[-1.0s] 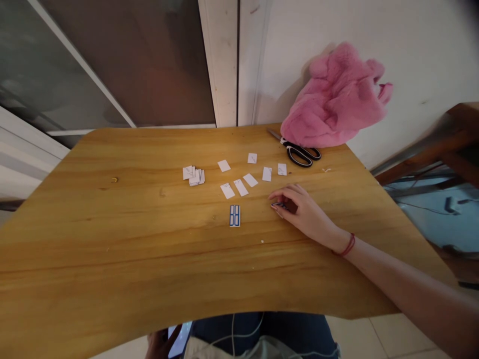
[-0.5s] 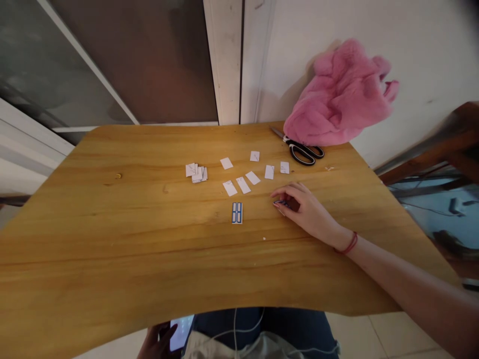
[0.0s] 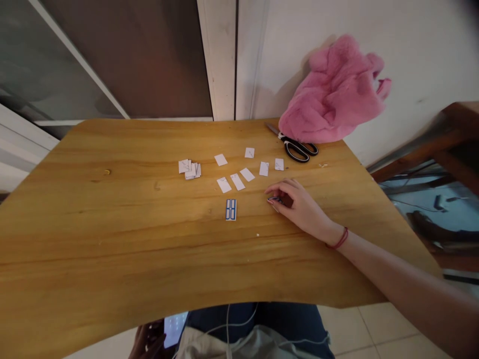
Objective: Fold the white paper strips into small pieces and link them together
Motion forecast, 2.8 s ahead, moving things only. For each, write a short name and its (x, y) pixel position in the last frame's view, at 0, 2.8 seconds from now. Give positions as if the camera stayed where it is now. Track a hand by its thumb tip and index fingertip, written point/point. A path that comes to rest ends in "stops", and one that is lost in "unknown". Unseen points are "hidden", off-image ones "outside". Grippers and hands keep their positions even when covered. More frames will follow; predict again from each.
left hand: (164, 329)/(159, 320) (176, 323)/(167, 319)

